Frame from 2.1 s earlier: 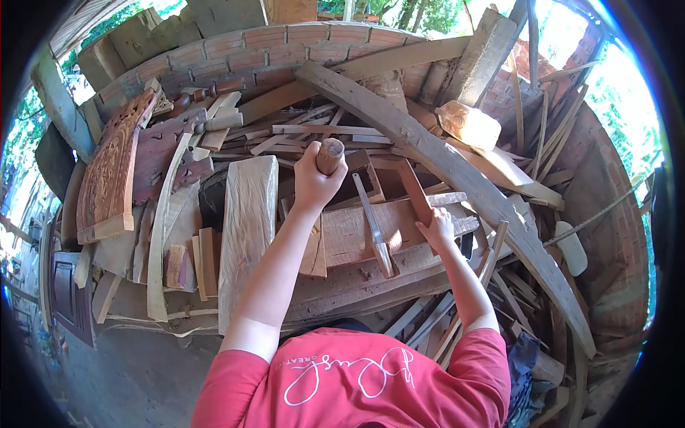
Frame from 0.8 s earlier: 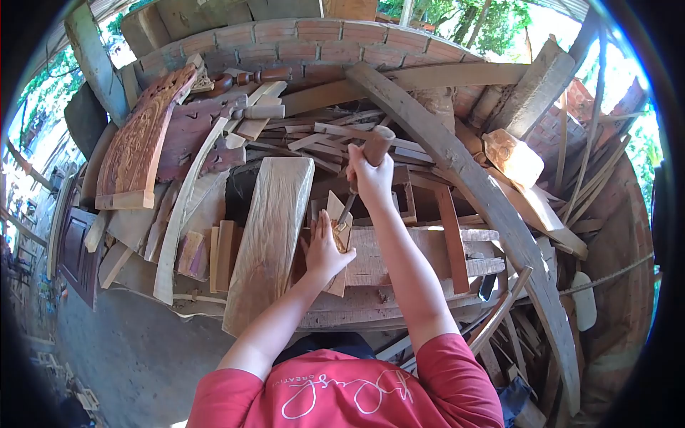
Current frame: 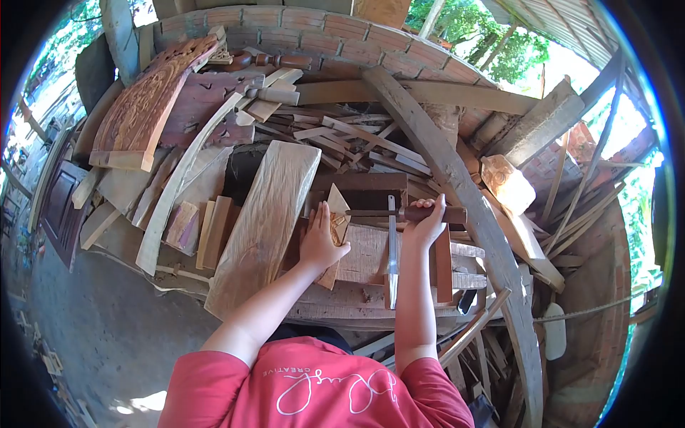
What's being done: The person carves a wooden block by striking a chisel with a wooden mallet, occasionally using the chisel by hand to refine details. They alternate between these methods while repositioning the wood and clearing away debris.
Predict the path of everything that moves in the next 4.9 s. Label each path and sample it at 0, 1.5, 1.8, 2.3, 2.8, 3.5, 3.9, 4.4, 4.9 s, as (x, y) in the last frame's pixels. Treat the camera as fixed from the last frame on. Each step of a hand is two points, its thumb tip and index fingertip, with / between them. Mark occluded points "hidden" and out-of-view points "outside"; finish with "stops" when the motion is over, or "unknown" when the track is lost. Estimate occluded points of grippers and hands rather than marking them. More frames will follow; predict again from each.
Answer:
chisel with dark round wooden handle: (409, 214) (378, 197) (386, 195) (391, 185) (368, 185) (378, 173) (387, 167) (392, 169) (401, 172)
reddish wooden bar mallet: (443, 262) (443, 262) (443, 262) (443, 262) (443, 262) (443, 262) (443, 262) (446, 246) (462, 202)
small angled carved wooden block: (335, 235) hidden hidden hidden (334, 235) (333, 257) stops
right hand: (442, 196)/(437, 203) (382, 176)/(387, 174) (396, 171)/(404, 170) (406, 160)/(412, 159) (367, 161)/(372, 159) (358, 174)/(366, 159) (397, 213)/(417, 195) (443, 273)/(456, 269) (475, 270)/(495, 216)

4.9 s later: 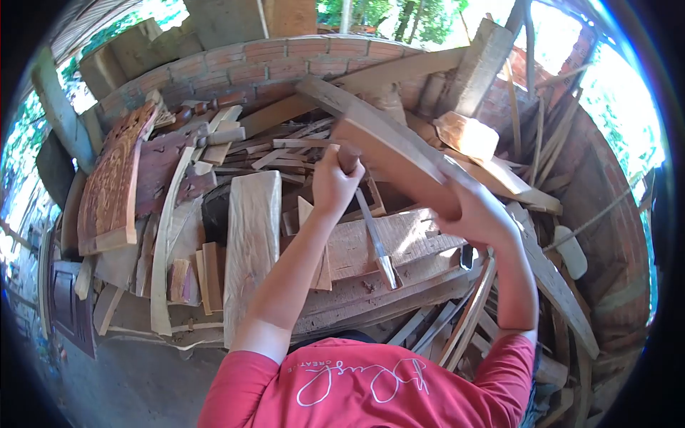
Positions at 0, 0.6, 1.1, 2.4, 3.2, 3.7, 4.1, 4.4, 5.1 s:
chisel with dark round wooden handle: (345, 163) (344, 166) (347, 174) (340, 166) (342, 164) (341, 167) (336, 170) (339, 183) (318, 177)
reddish wooden bar mallet: (401, 166) (479, 101) (407, 173) (394, 131) (431, 167) (416, 216) (418, 222) stops
small angled carved wooden block: (320, 257) (320, 257) (320, 257) (320, 257) (320, 257) (320, 257) (320, 257) (320, 257) (309, 239)
left hand: (358, 160)/(346, 158) (358, 164)/(345, 159) (361, 171)/(350, 162) (353, 164)/(340, 161) (353, 163)/(340, 158) (352, 166)/(339, 161) (351, 169)/(337, 160) (347, 203)/(329, 177) (326, 238)/(292, 209)
right hand: (444, 221)/(442, 165) (462, 175)/(474, 133) (455, 211)/(439, 159) (424, 193)/(426, 157) (434, 195)/(445, 164) (418, 239)/(432, 221) (368, 194)/(370, 161) (340, 153)/(340, 133) (317, 146)/(321, 150)

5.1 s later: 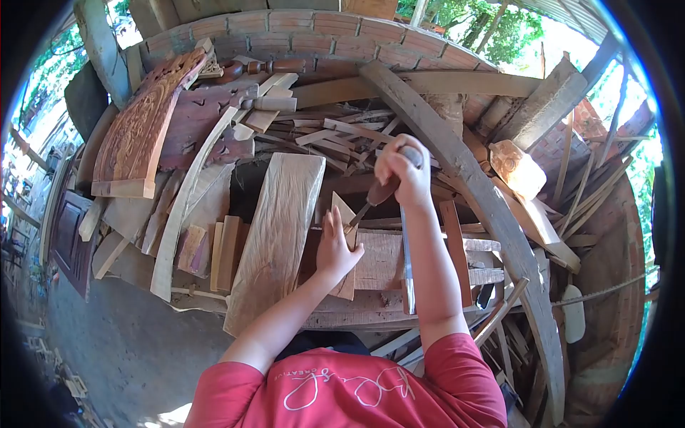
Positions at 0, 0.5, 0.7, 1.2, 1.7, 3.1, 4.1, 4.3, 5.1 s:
chisel with dark round wooden handle: (380, 190) (397, 189) (398, 192) (417, 234) (416, 250) (386, 214) (384, 224) (382, 223) (448, 240)
right hand: (389, 156)/(391, 160) (430, 137)/(427, 149) (432, 138)/(431, 150) (465, 222)/(463, 220) (453, 248)/(461, 249) (380, 189)/(395, 188) (388, 199)/(401, 198) (383, 196)/(397, 196) (495, 229)/(489, 226)

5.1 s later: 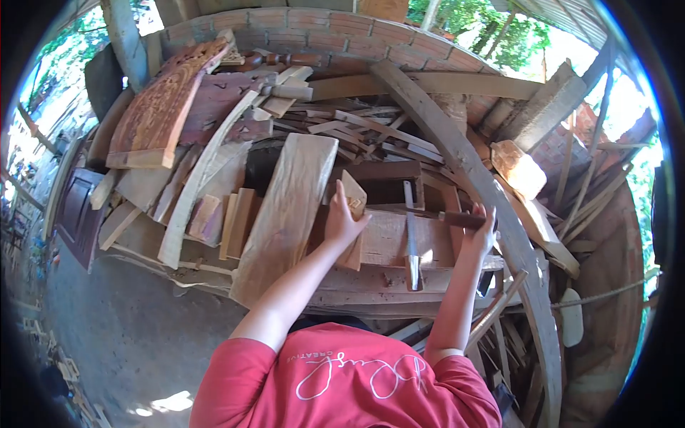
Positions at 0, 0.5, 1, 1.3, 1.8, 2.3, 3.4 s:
chisel with dark round wooden handle: (449, 218) (454, 249) (441, 253) (437, 251) (433, 251) (483, 238) (483, 242)
right hand: (493, 209)/(488, 208) (473, 271)/(470, 265) (442, 279)/(447, 278) (432, 282)/(445, 276) (430, 279)/(442, 274) (480, 266)/(481, 266) (427, 269)/(435, 269)

